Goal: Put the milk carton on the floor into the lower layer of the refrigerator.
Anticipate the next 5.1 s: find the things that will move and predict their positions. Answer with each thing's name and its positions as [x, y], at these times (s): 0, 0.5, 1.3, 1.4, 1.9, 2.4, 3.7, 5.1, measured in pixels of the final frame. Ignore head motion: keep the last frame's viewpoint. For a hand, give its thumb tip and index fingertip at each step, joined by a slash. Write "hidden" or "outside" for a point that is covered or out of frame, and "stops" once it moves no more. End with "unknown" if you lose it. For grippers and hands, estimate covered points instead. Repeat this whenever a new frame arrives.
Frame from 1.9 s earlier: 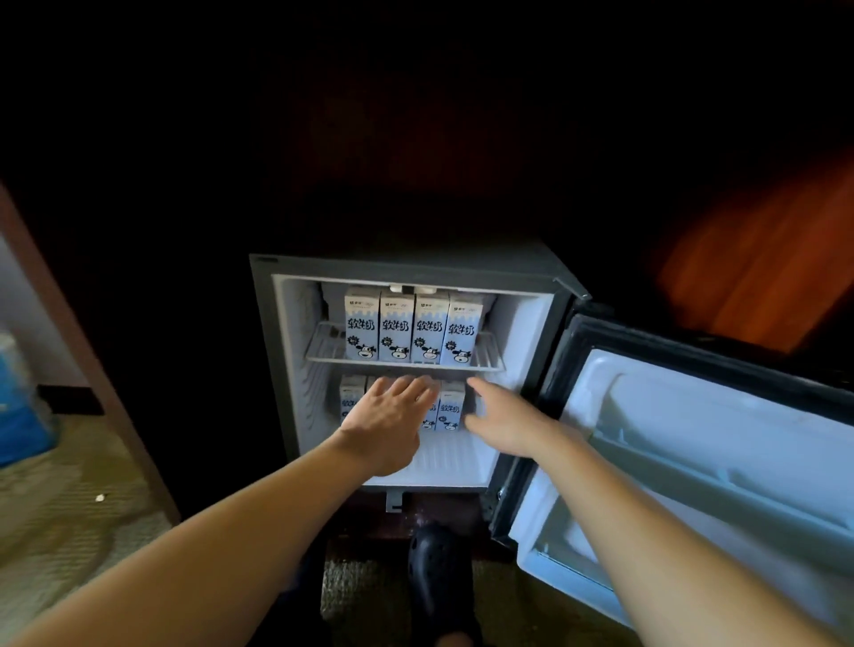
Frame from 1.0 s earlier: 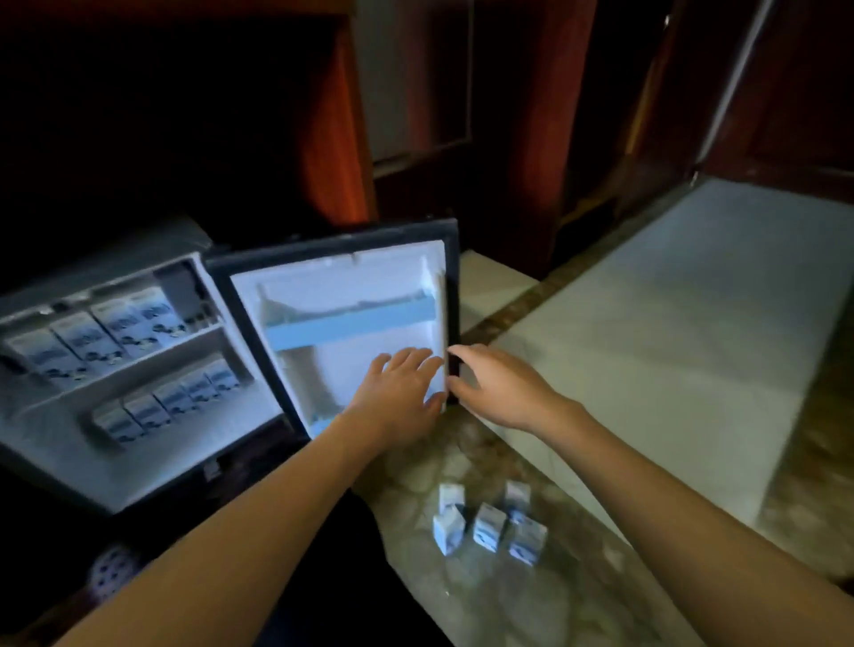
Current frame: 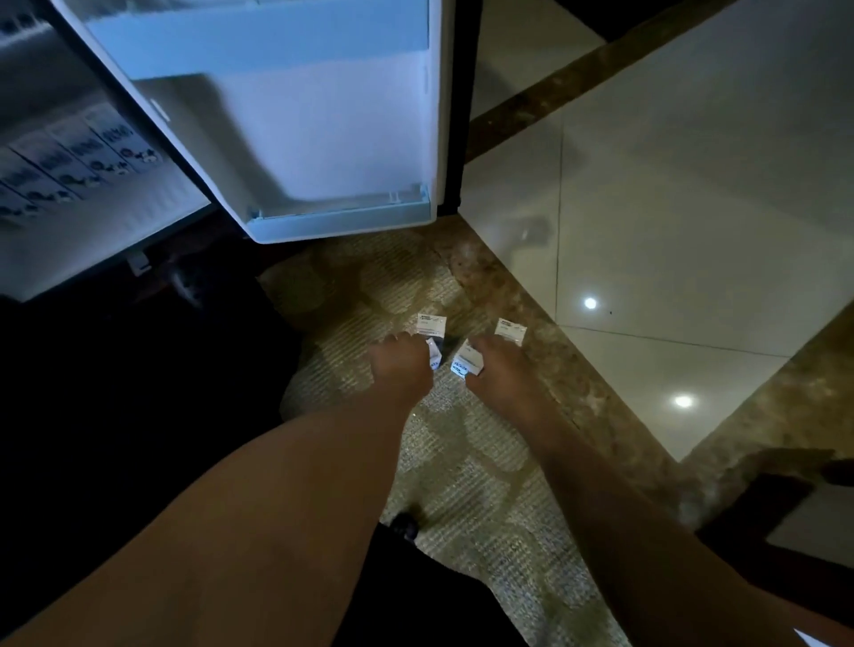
small blue and white milk carton: [431, 354] [429, 365] [370, 297] [331, 270] outside outside outside outside
small blue and white milk carton: [466, 360] [460, 363] [406, 315] [375, 289] [90, 145] outside [10, 185] [3, 191]
left hand: [423, 366]/[412, 345] [415, 368]/[414, 344] [377, 284]/[372, 248] [339, 263]/[325, 222] [10, 125]/outside outside outside outside
right hand: [467, 378]/[473, 344] [464, 370]/[470, 351] [413, 320]/[397, 289] [384, 294]/[362, 265] [105, 150]/[84, 102] outside [31, 180]/outside [21, 193]/outside

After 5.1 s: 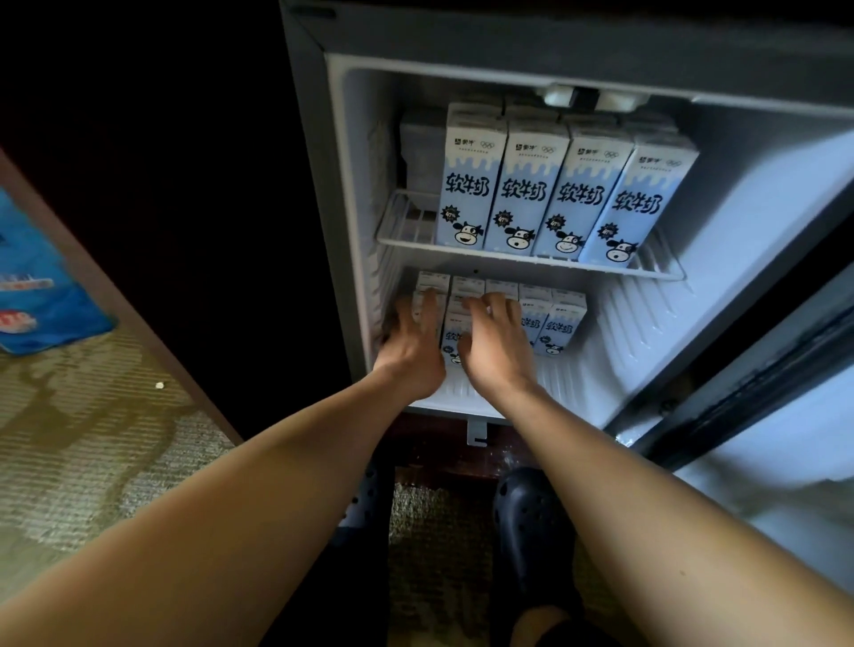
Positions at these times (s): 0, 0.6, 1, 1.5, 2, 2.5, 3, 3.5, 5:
small blue and white milk carton: outside outside outside outside outside outside outside outside [751, 540]
left hand: [425, 354]/[429, 285] [486, 389]/[509, 296] outside unknown
right hand: [470, 342]/[470, 303] [551, 378]/[550, 308] outside unknown

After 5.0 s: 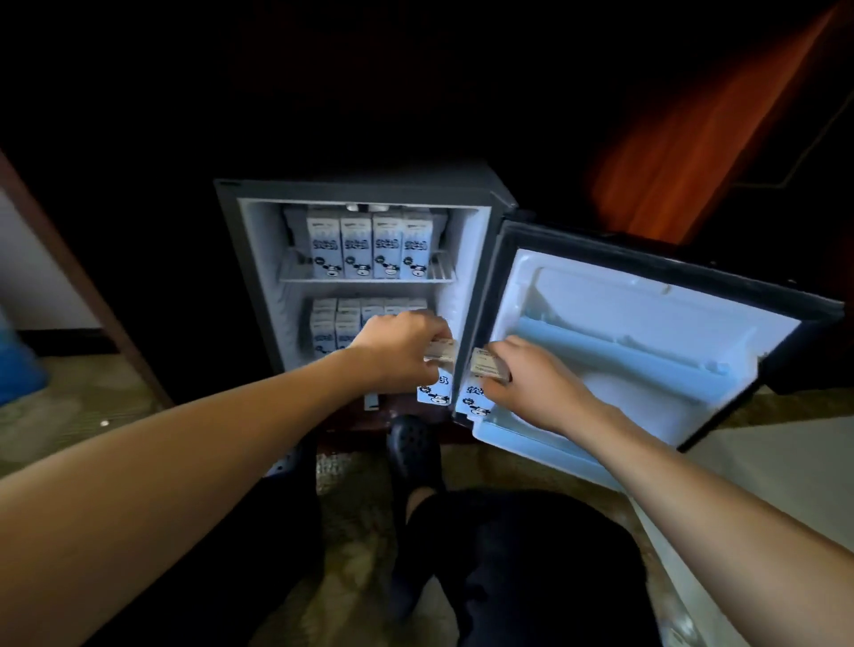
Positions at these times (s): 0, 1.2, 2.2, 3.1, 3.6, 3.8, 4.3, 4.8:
small blue and white milk carton: [436, 372] [383, 331] [375, 333] [369, 329] stops
small blue and white milk carton: [480, 383] [397, 338] [393, 333] stops
left hand: [436, 366]/[448, 341] [373, 330]/[381, 311] [365, 341]/[372, 309] [390, 338]/[392, 294] [560, 365]/[563, 308] [650, 413]/[651, 353] [704, 556]/[705, 504] [652, 633]/[661, 576]
right hand: [481, 381]/[491, 375] [406, 336]/[399, 317] [402, 348]/[392, 310] [416, 344]/[416, 302] [575, 387]/[577, 336] [676, 445]/[681, 390] [740, 589]/[733, 553] outside/[680, 632]

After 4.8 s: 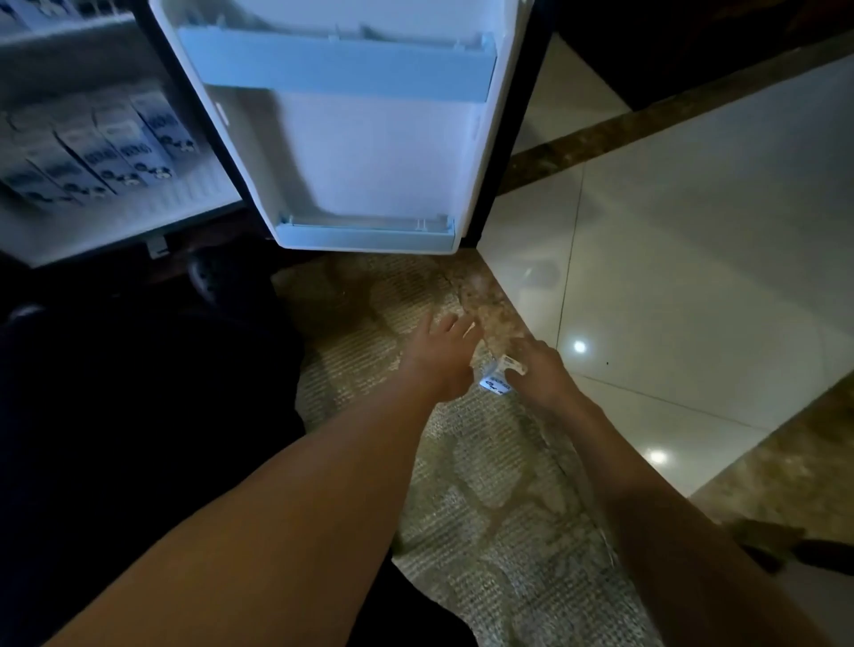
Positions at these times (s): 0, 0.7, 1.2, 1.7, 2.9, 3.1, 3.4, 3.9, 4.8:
small blue and white milk carton: [500, 375] [503, 383] [539, 311] [418, 192] [117, 137] [132, 135] [149, 141] [145, 127] [149, 121]
left hand: [470, 367]/[479, 319] [476, 388]/[486, 340] [520, 328]/[514, 297] [402, 216]/[379, 187] [114, 148]/[106, 129] [106, 141]/[99, 103] [117, 161]/[109, 101] [123, 171]/[109, 102] [94, 168]/[74, 99]
right hand: [506, 373]/[511, 356] [506, 388]/[500, 371] [555, 327]/[547, 292] [433, 204]/[434, 163] [137, 118]/[119, 102] [156, 115]/[133, 95] [166, 125]/[148, 99] [160, 118]/[137, 90] [130, 149]/[116, 106]

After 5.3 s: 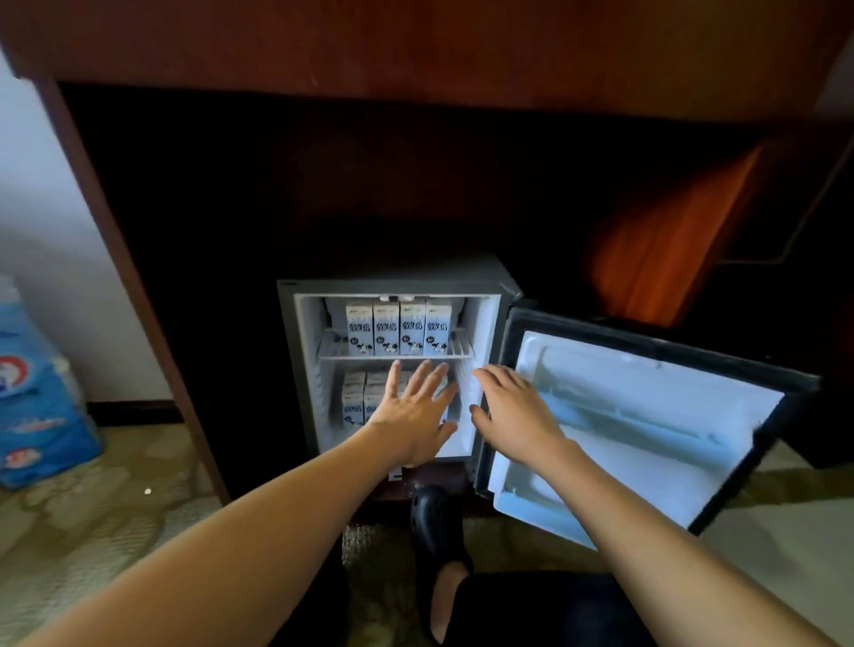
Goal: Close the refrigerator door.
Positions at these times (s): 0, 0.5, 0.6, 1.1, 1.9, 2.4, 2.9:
mini refrigerator door: [634, 434] [634, 434] [634, 434] [599, 444] [563, 495] [457, 470] [409, 448]
left hand: [456, 419]/[454, 373] [576, 384]/[605, 329] [598, 382]/[625, 324] [652, 383]/[636, 316] [615, 390]/[594, 345] [484, 403]/[492, 368] [377, 361]/[373, 321]
right hand: [473, 400]/[475, 366] [640, 356]/[644, 315] [654, 358]/[660, 319] [662, 347]/[675, 318] [624, 398]/[630, 366] [484, 406]/[492, 362] [371, 356]/[387, 320]

